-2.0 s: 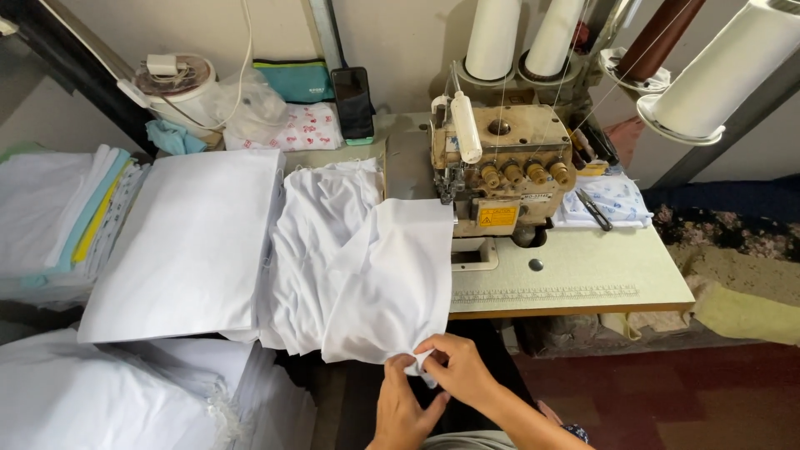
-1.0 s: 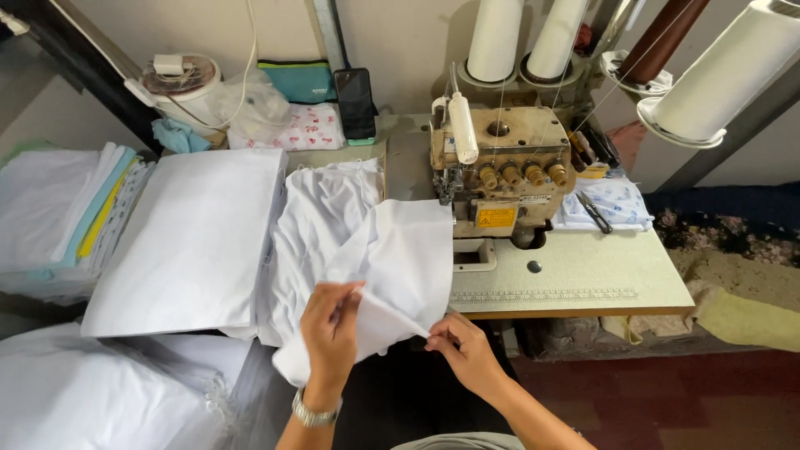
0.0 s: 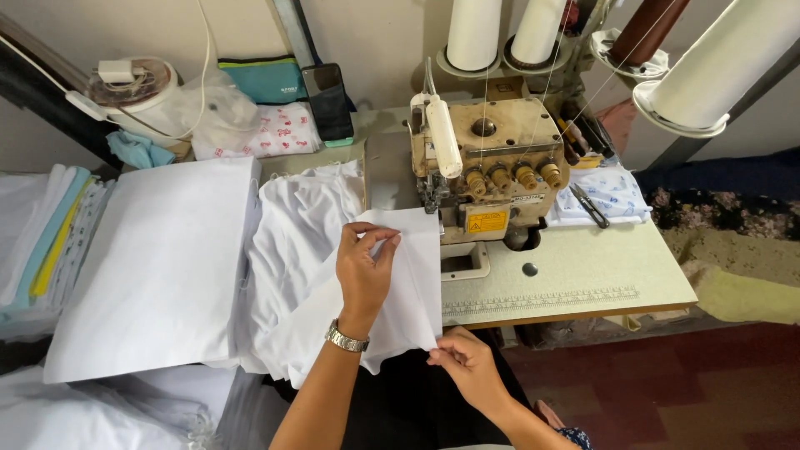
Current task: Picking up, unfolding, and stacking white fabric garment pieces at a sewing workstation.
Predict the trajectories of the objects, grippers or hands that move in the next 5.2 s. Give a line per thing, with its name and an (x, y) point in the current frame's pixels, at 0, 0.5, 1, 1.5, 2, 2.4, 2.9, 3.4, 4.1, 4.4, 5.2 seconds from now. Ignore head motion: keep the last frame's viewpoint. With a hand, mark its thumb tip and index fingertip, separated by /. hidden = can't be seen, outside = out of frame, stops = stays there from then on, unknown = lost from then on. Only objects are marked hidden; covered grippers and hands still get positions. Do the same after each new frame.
white fabric garment piece: (395, 297) (400, 295) (402, 294) (402, 294) (400, 288) (397, 263) (407, 245) (407, 227) (401, 209) (397, 204) (386, 200)
left hand: (394, 237)/(395, 233) (396, 237)/(396, 232) (399, 237)/(399, 231) (399, 236)/(399, 230) (400, 225)/(399, 221) (397, 204)/(386, 208) (392, 209)/(389, 202) (392, 210)/(390, 190) (389, 191)/(383, 174) (383, 185)/(375, 167) (367, 177)/(362, 170)
right hand: (432, 353)/(427, 357) (442, 350)/(436, 351) (443, 353)/(437, 350) (440, 357)/(437, 357) (440, 345)/(440, 343) (437, 319)/(436, 312) (434, 292)/(435, 287) (435, 270)/(435, 264) (433, 238)/(432, 231) (434, 231)/(431, 221) (435, 277)/(431, 265)

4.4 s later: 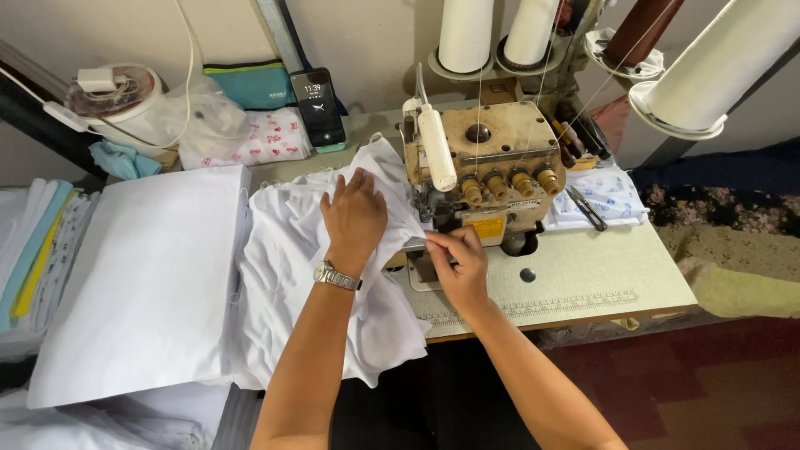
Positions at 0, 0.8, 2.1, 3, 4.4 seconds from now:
white fabric garment piece: (392, 212) (381, 208) (412, 285) (403, 335) outside
left hand: (378, 194)/(370, 174) (361, 185)/(356, 177) (411, 298)/(403, 278) (401, 327)/(400, 310) unknown
right hand: (431, 240)/(428, 230) (433, 288)/(429, 275) (462, 242)/(458, 256) (413, 363)/(430, 292) (496, 391)/(496, 389)

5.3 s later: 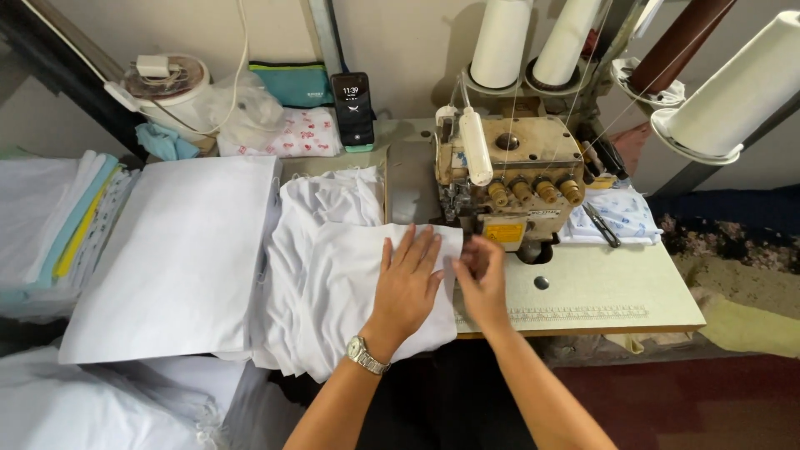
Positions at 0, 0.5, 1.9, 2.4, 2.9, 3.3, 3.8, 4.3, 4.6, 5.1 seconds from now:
white fabric garment piece: (369, 288) (372, 282) (383, 304) (399, 300) (416, 294) (420, 292) (421, 293) (421, 292) (420, 286) (416, 270)
left hand: (445, 268)/(442, 236) (440, 252)/(435, 222) (367, 404)/(379, 393) (391, 284)/(393, 283) (416, 241)/(419, 238) (420, 240)/(422, 236) (420, 240)/(422, 233) (421, 237)/(422, 233) (420, 230)/(422, 226) (418, 211)/(410, 215)
right hand: (452, 260)/(470, 237) (456, 284)/(460, 283) (445, 371)/(432, 363) (445, 365)/(444, 367) (453, 353)/(454, 356) (458, 353)/(454, 351) (457, 358)/(454, 357) (459, 357)/(456, 356) (457, 348)/(455, 346) (454, 326)/(453, 322)

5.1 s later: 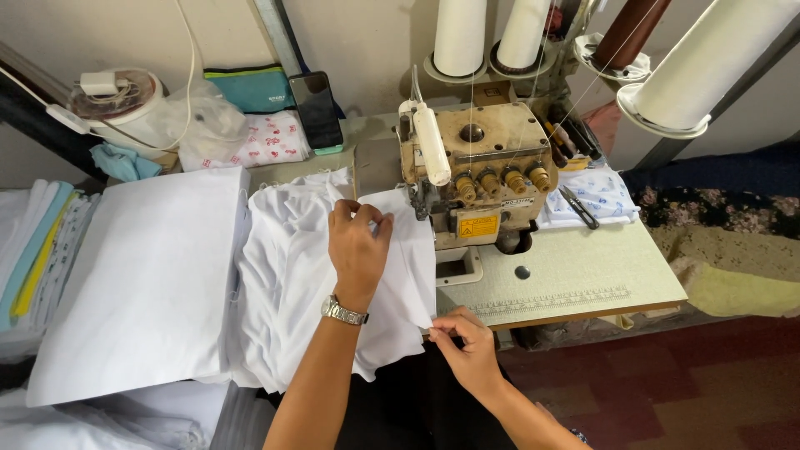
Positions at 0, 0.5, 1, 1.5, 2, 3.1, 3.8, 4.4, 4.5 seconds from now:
white fabric garment piece: (388, 278) (396, 259) (398, 242) (394, 221) (388, 209) (357, 230) (407, 276) (399, 303) (403, 304)
left hand: (385, 216)/(377, 221) (380, 222)/(379, 216) (384, 224)/(384, 210) (380, 212)/(377, 192) (371, 201)/(363, 182) (330, 218)/(328, 211) (418, 300)/(434, 276) (428, 337)/(436, 330) (410, 312)/(391, 307)
right hand: (432, 331)/(430, 327) (431, 310)/(429, 305) (430, 280)/(429, 275) (428, 250)/(426, 247) (430, 237)/(423, 226) (433, 288)/(427, 280) (447, 234)/(440, 233) (430, 282)/(426, 269) (418, 293)/(418, 280)

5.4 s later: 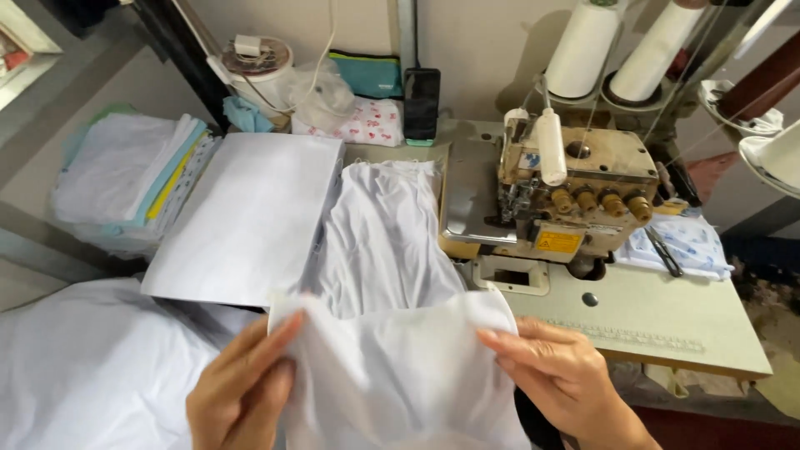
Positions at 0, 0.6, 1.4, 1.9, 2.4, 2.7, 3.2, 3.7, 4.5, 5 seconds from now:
white fabric garment piece: (394, 369) (380, 266) (387, 237) stops
white fabric garment piece: (248, 219) (248, 219) (248, 219) (248, 220) (247, 220) (249, 218) (245, 212) (97, 205) (406, 333) (431, 320)
left hand: (287, 360)/(299, 315) (329, 216)/(330, 199) (273, 298)/(272, 293) (265, 300)/(266, 293) (258, 293)/(262, 294) (246, 279)/(253, 280) (141, 250)/(144, 250) (15, 192)/(32, 192) (406, 302)/(413, 292) (491, 194)/(487, 198)
right hand: (500, 352)/(482, 327) (393, 227)/(384, 202) (287, 309)/(291, 296) (278, 294)/(281, 292) (298, 305)/(286, 290) (308, 322)/(288, 311) (317, 332)/(284, 312) (368, 352)/(345, 334) (429, 361)/(435, 354) (469, 322)/(472, 327)

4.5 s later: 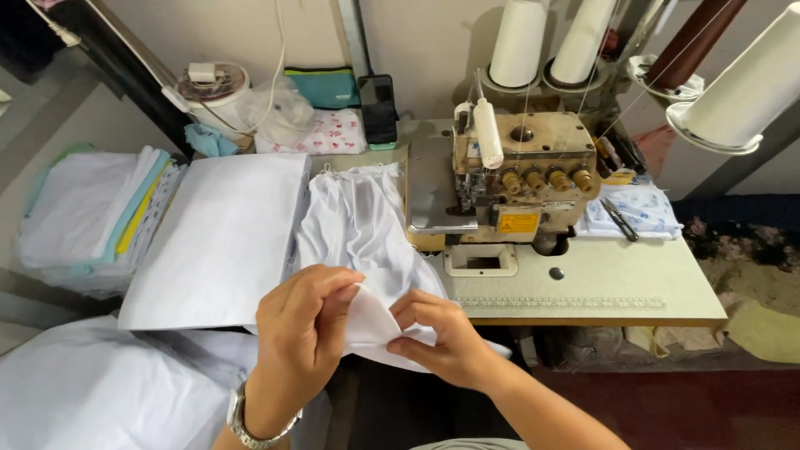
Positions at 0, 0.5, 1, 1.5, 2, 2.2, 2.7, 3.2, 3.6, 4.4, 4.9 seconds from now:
white fabric garment piece: (369, 323) (402, 310) (414, 293) (403, 282) (401, 280) (398, 286) (402, 287) (402, 291) (424, 288) (432, 281) (434, 279)
left hand: (345, 286)/(352, 277) (432, 182)/(430, 186) (454, 211)/(439, 220) (453, 222)/(451, 212) (455, 232)/(454, 221) (445, 281)/(451, 267) (432, 393)/(439, 388) (383, 365)/(389, 354) (425, 244)/(427, 243) (437, 223)/(438, 217) (438, 219)/(439, 216)
right hand: (387, 343)/(392, 337) (435, 307)/(439, 311) (456, 321)/(455, 325) (463, 314)/(460, 311) (454, 333)/(451, 320) (442, 361)/(430, 356) (446, 363)/(430, 360) (462, 349)/(453, 344) (465, 342)/(459, 343) (470, 338)/(466, 335) (471, 337)/(468, 334)

